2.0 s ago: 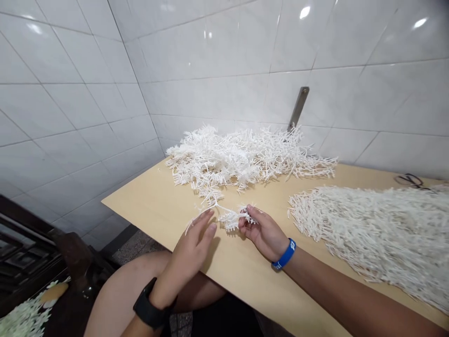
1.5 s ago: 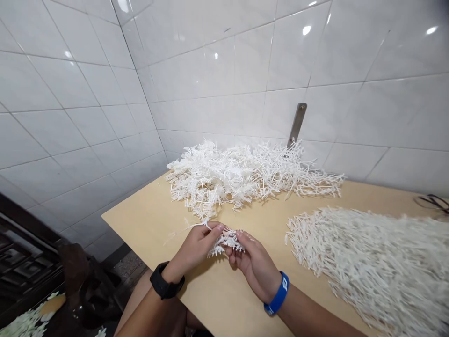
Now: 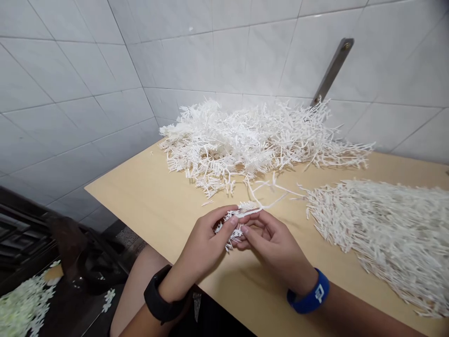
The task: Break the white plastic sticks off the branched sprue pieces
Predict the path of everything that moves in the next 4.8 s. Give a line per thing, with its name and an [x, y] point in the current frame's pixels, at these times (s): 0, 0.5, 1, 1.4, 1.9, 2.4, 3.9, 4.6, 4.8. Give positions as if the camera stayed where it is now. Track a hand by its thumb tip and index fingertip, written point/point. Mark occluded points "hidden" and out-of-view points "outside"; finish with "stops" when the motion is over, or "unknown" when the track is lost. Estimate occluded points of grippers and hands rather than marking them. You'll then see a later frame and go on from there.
white branched plastic sprue: [244, 212] [242, 219] [240, 213] [234, 210] [243, 214] [237, 207] [243, 216] [235, 214] [237, 218]
left hand: [237, 217]/[240, 209] [239, 225]/[243, 225] [232, 215]/[231, 236] [226, 210]/[225, 227] [233, 216]/[227, 237] [229, 212]/[227, 232] [232, 213]/[240, 208] [225, 209]/[231, 219] [229, 211]/[235, 213]
right hand: [238, 226]/[240, 226] [239, 240]/[229, 240] [236, 238]/[243, 256] [256, 233]/[248, 236] [237, 239]/[249, 253] [248, 232]/[243, 236] [229, 244]/[239, 256] [234, 243]/[256, 256] [225, 256]/[242, 268]

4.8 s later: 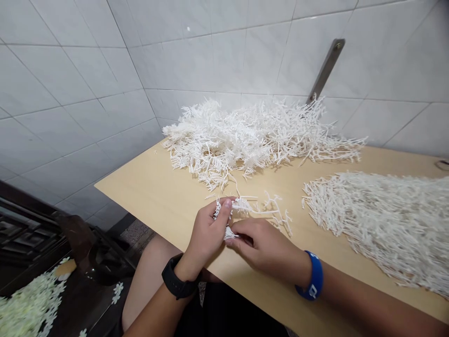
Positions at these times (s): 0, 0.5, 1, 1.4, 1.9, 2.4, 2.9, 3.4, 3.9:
white branched plastic sprue: [239, 207] [233, 201] [235, 201] [242, 198] [228, 202] [228, 200] [233, 206] [234, 203] [231, 202]
left hand: [231, 201]/[236, 204] [222, 195]/[227, 204] [215, 198]/[233, 191] [239, 210]/[240, 198] [229, 202]/[225, 196] [227, 201]/[217, 192] [232, 203]/[220, 190] [230, 204]/[221, 192] [220, 195]/[230, 196]
right hand: [228, 240]/[244, 250] [243, 233]/[263, 247] [244, 218]/[256, 230] [245, 210]/[240, 192] [240, 218]/[240, 202] [250, 216]/[239, 196] [242, 220]/[233, 211] [230, 230]/[230, 214] [238, 215]/[239, 222]

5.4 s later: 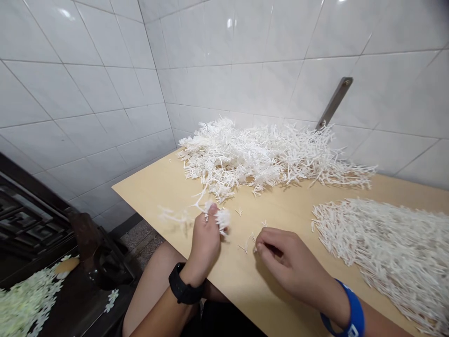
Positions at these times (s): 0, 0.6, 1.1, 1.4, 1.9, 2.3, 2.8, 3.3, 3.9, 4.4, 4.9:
white branched plastic sprue: [209, 213] [225, 221] [216, 217] [219, 218] [216, 219] [213, 217] [217, 219] [221, 221] [215, 217] [224, 223] [220, 217]
left hand: [220, 203]/[222, 224] [243, 218]/[245, 238] [223, 206]/[226, 226] [231, 210]/[236, 229] [234, 214]/[234, 230] [227, 207]/[224, 227] [235, 214]/[234, 228] [238, 216]/[239, 225] [227, 212]/[228, 224] [240, 218]/[241, 228] [230, 211]/[232, 219]
right hand: [259, 244]/[261, 256] [243, 234]/[247, 248] [262, 235]/[255, 242] [243, 236]/[245, 231] [245, 237]/[252, 250] [260, 238]/[262, 248] [246, 237]/[250, 251] [259, 229]/[253, 233] [255, 240]/[267, 256] [251, 230]/[254, 235] [274, 238]/[264, 245]

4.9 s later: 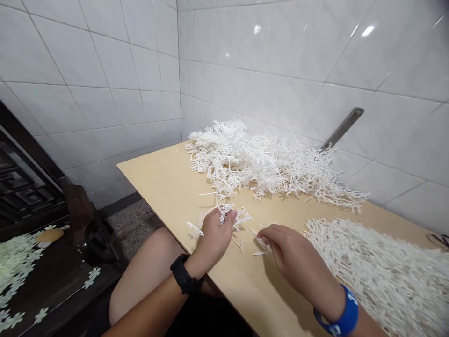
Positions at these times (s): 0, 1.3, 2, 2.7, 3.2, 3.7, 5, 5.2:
white branched plastic sprue: [222, 213] [229, 216] [228, 214] [232, 224] [227, 228] [233, 225] [230, 226] [235, 235]
left hand: [233, 210]/[233, 217] [243, 216]/[248, 228] [236, 209]/[237, 202] [255, 229]/[250, 233] [244, 218]/[239, 233] [244, 220]/[240, 229] [248, 223]/[242, 234] [253, 227]/[244, 239]
right hand: [271, 242]/[259, 247] [242, 240]/[245, 248] [245, 244]/[252, 252] [253, 229]/[262, 250] [255, 238]/[269, 258] [272, 229]/[292, 251] [258, 239]/[265, 237] [249, 236]/[262, 246]

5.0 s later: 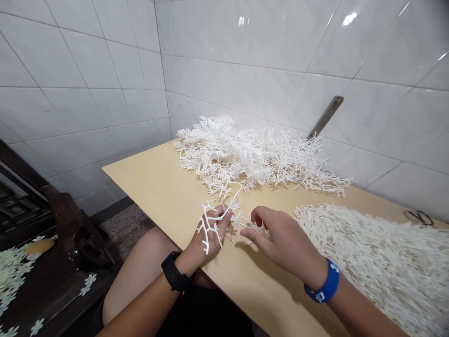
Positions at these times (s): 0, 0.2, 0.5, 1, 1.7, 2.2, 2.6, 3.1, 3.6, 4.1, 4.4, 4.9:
white branched plastic sprue: [219, 219] [223, 227] [224, 224] [217, 219] [243, 233] [240, 222] [239, 215] [247, 214] [246, 213] [223, 200] [221, 197] [210, 192]
left hand: [235, 214]/[231, 226] [240, 218]/[233, 230] [238, 215]/[232, 228] [235, 211]/[231, 224] [242, 231]/[241, 241] [245, 226]/[241, 225] [248, 232]/[241, 226] [238, 217]/[235, 221] [241, 220]/[241, 236] [224, 202]/[224, 213] [219, 200]/[218, 210] [210, 198]/[210, 207]
right hand: [246, 229]/[253, 226] [237, 227]/[250, 235] [246, 230]/[253, 248] [268, 222]/[251, 216] [257, 205]/[261, 227] [272, 214]/[252, 207] [256, 215]/[250, 218] [245, 226]/[247, 221] [253, 210]/[263, 232] [270, 205]/[261, 210] [278, 207]/[259, 198] [239, 231]/[231, 210]

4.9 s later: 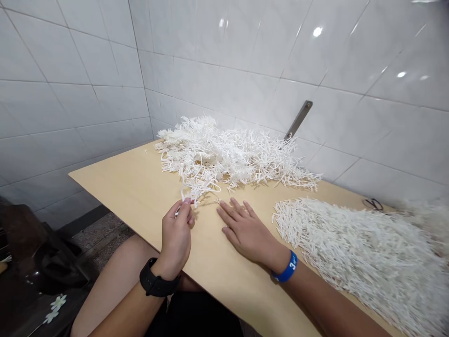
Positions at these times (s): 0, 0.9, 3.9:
white branched plastic sprue: [193, 194] [163, 188] hidden
left hand: [192, 200]/[193, 209] [171, 205]/[176, 212] [206, 222]/[210, 204]
right hand: [223, 230]/[216, 210] [219, 214]/[223, 195] unknown

